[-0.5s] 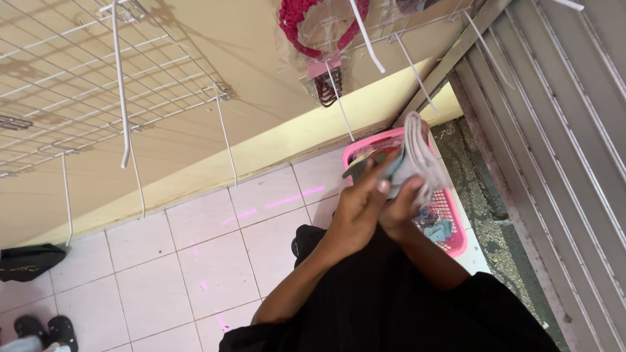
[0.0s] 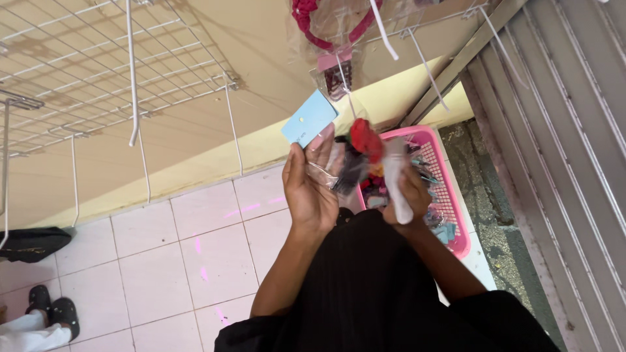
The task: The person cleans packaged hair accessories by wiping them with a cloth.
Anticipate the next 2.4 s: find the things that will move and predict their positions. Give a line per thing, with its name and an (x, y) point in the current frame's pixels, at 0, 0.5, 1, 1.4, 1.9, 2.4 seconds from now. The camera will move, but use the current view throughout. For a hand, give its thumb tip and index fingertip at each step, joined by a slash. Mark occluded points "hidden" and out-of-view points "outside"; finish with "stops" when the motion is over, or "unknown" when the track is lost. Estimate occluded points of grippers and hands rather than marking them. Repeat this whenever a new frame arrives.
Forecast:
grey cloth: (395, 178) (381, 178) (375, 194) (359, 200) (353, 189) (351, 174)
packaged red flower hair comb with blue tag: (340, 145) (300, 146) (264, 159) (375, 155) (325, 161) (297, 140)
left hand: (294, 144)/(318, 130) (252, 159)/(269, 131) (240, 184)/(253, 157) (362, 215)/(369, 193) (288, 179)/(306, 155) (238, 140)/(262, 106)
right hand: (378, 184)/(386, 172) (370, 204)/(373, 189) (379, 208)/(368, 179) (360, 215)/(357, 177) (347, 206)/(344, 188) (345, 169)/(344, 135)

